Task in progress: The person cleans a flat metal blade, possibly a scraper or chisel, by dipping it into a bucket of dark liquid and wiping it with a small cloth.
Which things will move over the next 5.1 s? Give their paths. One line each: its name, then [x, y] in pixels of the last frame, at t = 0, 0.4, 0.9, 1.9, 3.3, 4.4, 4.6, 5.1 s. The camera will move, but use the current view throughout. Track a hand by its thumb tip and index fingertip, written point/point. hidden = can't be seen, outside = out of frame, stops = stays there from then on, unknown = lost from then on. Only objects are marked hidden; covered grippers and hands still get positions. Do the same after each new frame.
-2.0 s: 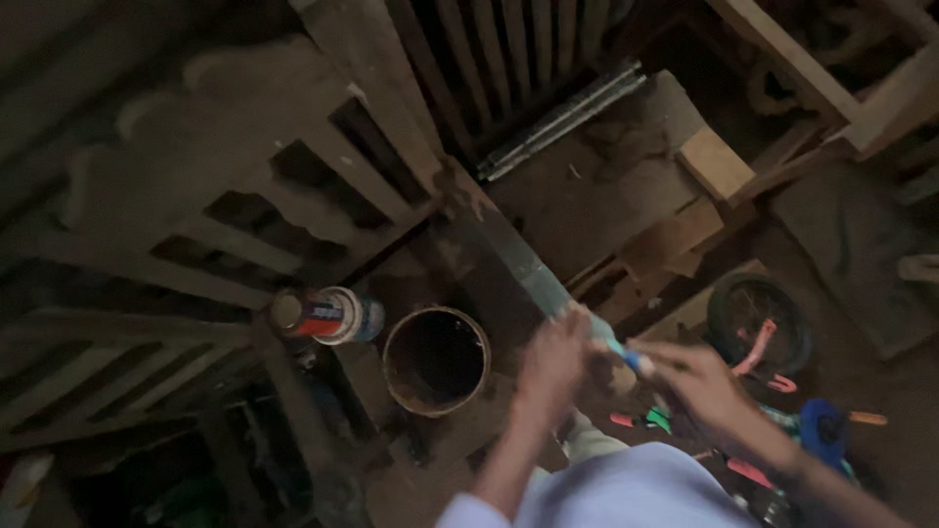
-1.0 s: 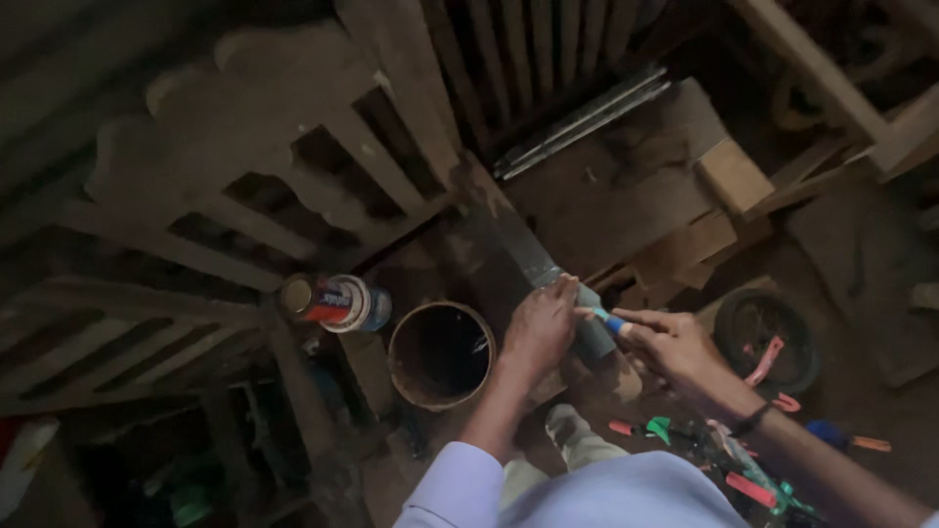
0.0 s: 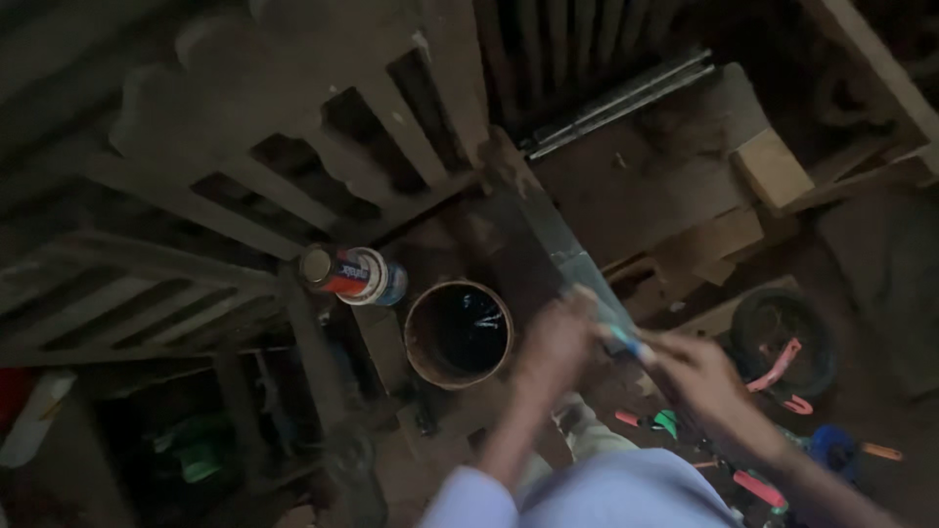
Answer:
wide chisel with blue-banded handle: [619, 334] [673, 410] [670, 401] [632, 347] [649, 354] [635, 326] [637, 349] [618, 370]
left hand: [591, 335]/[594, 316] [626, 383]/[633, 343] [645, 380]/[633, 341] [604, 359]/[607, 337] [618, 342]/[616, 311] [586, 271]/[576, 242] [600, 285]/[601, 280] [560, 281]/[571, 310]
right hand: [650, 362]/[637, 345] [697, 423]/[678, 401] [704, 424]/[690, 402] [665, 369]/[648, 350] [674, 376]/[661, 359] [683, 371]/[656, 332] [680, 400]/[657, 349] [660, 417]/[640, 365]

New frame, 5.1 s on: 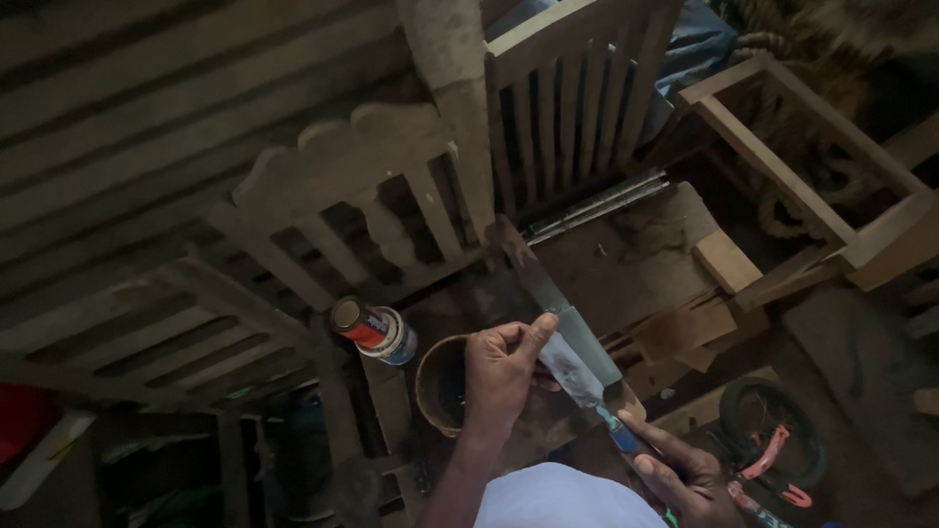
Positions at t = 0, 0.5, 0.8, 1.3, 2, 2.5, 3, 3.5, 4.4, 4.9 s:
wide chisel with blue-banded handle: [600, 409] [575, 405] [558, 401] [548, 426] [515, 411] [530, 401] [588, 389] [720, 456] [705, 445] [714, 431]
left hand: [548, 319]/[557, 346] [495, 317]/[526, 333] [474, 361]/[482, 377] [471, 381]/[467, 386] [494, 410]/[488, 385] [475, 383]/[479, 372] [531, 352]/[548, 355] [714, 401]/[726, 392] [677, 349]/[700, 362] [690, 348]/[713, 348]
right hand: [644, 467]/[625, 421] [613, 456]/[601, 408] [586, 441]/[581, 417] [574, 458]/[573, 443] [546, 443]/[536, 407] [568, 444]/[557, 398] [620, 442]/[622, 403] [688, 512]/[727, 468] [678, 485]/[709, 452] [685, 484]/[708, 446]

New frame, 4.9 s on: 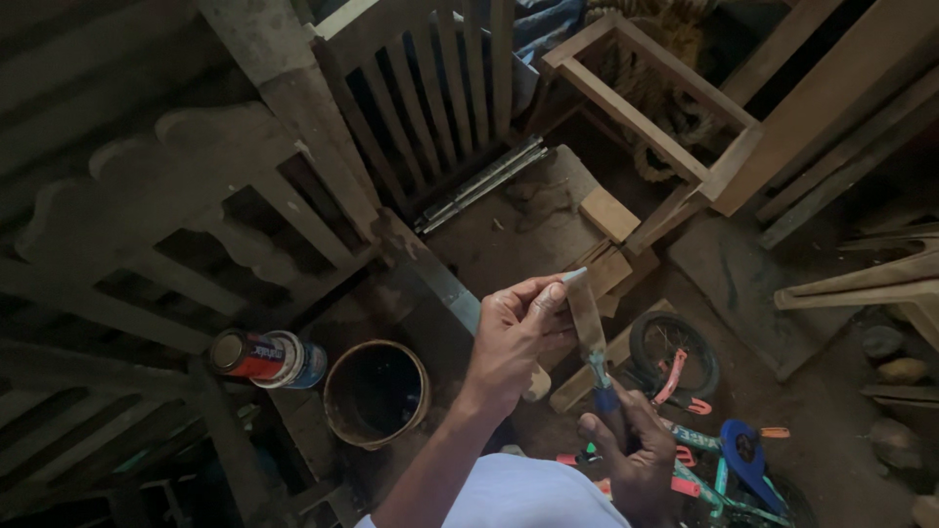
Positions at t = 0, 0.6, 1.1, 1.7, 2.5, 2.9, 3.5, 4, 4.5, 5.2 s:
wide chisel with blue-banded handle: [597, 362] [600, 361] [592, 361] [587, 343] [486, 356] [411, 374] [335, 409] [332, 411] [341, 409] [363, 395]
left hand: [556, 287]/[579, 282] [561, 288]/[586, 280] [563, 279]/[564, 257] [529, 270]/[539, 273] [388, 327]/[397, 334] [283, 371]/[306, 368] [196, 423]/[217, 418] [185, 430]/[207, 428] [193, 423]/[220, 418] [251, 423]/[255, 413]
right hand: [585, 419]/[600, 377] [585, 414]/[607, 374] [625, 413]/[589, 377] [607, 382]/[596, 357] [522, 367]/[506, 348] [457, 372]/[444, 360] [385, 397]/[377, 379] [386, 399]/[380, 383] [392, 402]/[384, 385] [415, 384]/[403, 364]

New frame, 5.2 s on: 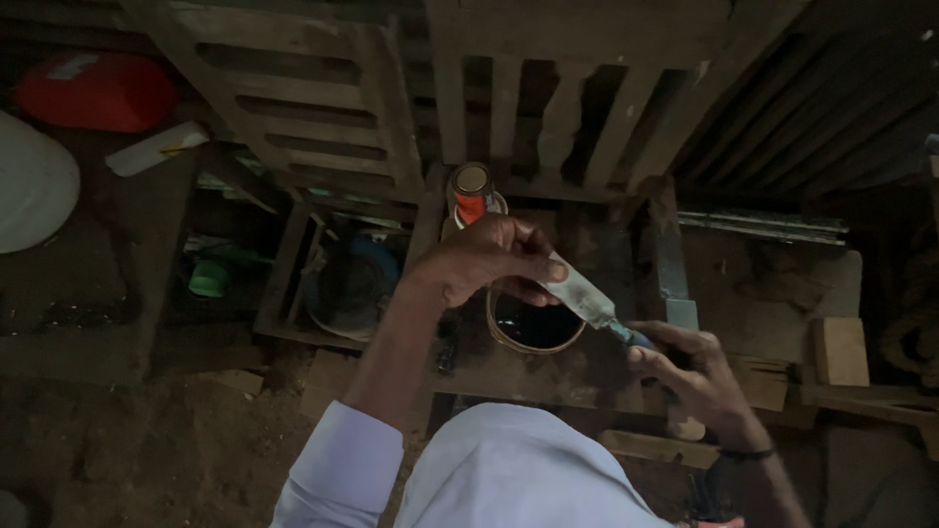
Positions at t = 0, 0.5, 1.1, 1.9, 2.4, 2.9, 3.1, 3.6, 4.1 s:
wide chisel with blue-banded handle: [613, 326] [634, 329] [659, 374] [709, 454] [705, 493] [693, 506] [703, 438] [698, 454] [695, 464]
left hand: [560, 272]/[555, 265] [568, 257]/[572, 263] [555, 289]/[553, 292] [673, 427]/[675, 386] [682, 466]/[699, 429] [667, 467]/[691, 440] [671, 445]/[693, 406] [674, 450]/[693, 415] [670, 456]/[690, 422]
right hand: [638, 354]/[628, 327] [656, 360]/[644, 334] [677, 410]/[671, 395] [728, 500]/[729, 478] [723, 522]/[713, 501] outside/[701, 512] [714, 474]/[705, 452] [705, 493]/[700, 476] [700, 491]/[696, 474]

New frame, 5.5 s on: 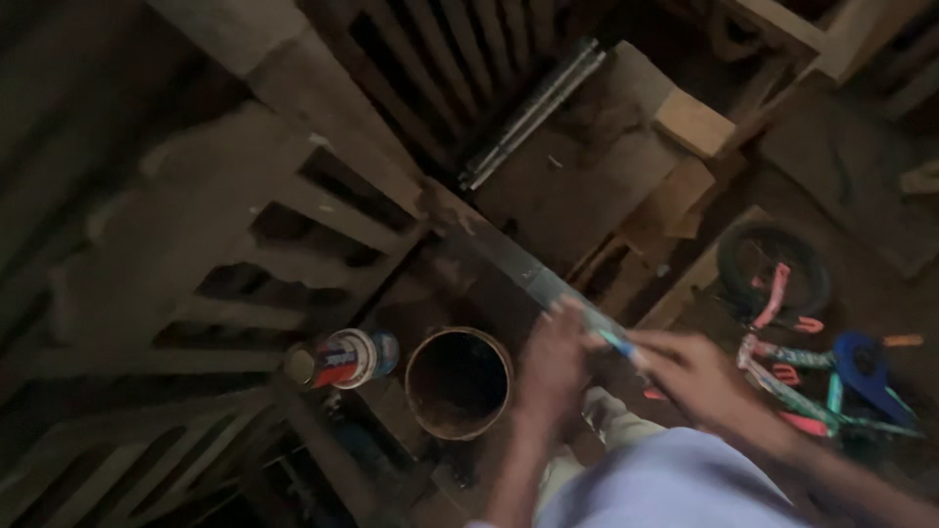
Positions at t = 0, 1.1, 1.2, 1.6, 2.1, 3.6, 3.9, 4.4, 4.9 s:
wide chisel with blue-banded handle: [610, 337] [631, 339] [675, 383] [620, 317] [601, 307] [648, 345] [639, 352] [611, 324] [598, 316]
left hand: [583, 342]/[586, 312] [608, 346]/[610, 322] [632, 375]/[641, 345] [596, 325]/[592, 288] [589, 319]/[580, 280] [610, 352]/[606, 316] [607, 359]/[605, 317] [589, 331]/[580, 300] [591, 328]/[575, 294]
right hand: [643, 360]/[629, 335] [660, 362]/[644, 334] [692, 400]/[679, 369] [652, 341]/[639, 322] [631, 326]/[621, 309] [672, 364]/[657, 342] [667, 372]/[646, 346] [644, 348]/[631, 330] [627, 333]/[619, 319]

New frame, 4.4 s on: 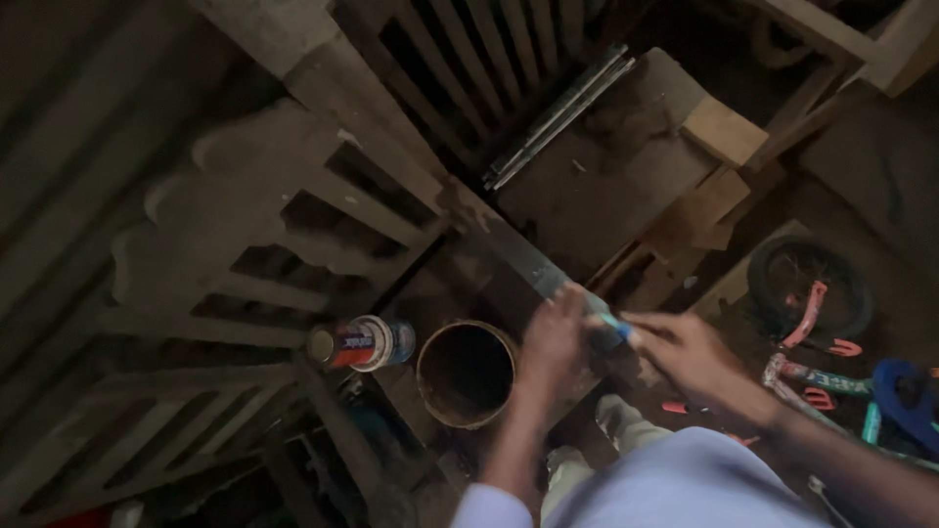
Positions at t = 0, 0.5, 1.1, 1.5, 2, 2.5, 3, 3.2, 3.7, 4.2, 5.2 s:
wide chisel with blue-banded handle: [609, 320] [595, 311] [589, 315] [604, 316] [641, 339] [672, 380] [676, 387] [614, 315] [633, 349] [661, 377] [642, 366]
left hand: [586, 325]/[580, 295] [587, 321]/[573, 288] [576, 324]/[566, 291] [577, 320]/[578, 296] [605, 346]/[601, 314] [623, 361]/[619, 338] [626, 372]/[618, 334] [588, 328]/[585, 291] [603, 355]/[597, 334] [616, 366]/[609, 332] [601, 364]/[594, 327]
right hand: [640, 344]/[630, 327] [623, 329]/[619, 315] [620, 334]/[614, 318] [632, 336]/[621, 319] [667, 363]/[658, 342] [693, 395]/[682, 369] [690, 400]/[685, 377] [639, 338]/[635, 321] [659, 373]/[650, 350] [686, 395]/[674, 373] [667, 382]/[653, 357]

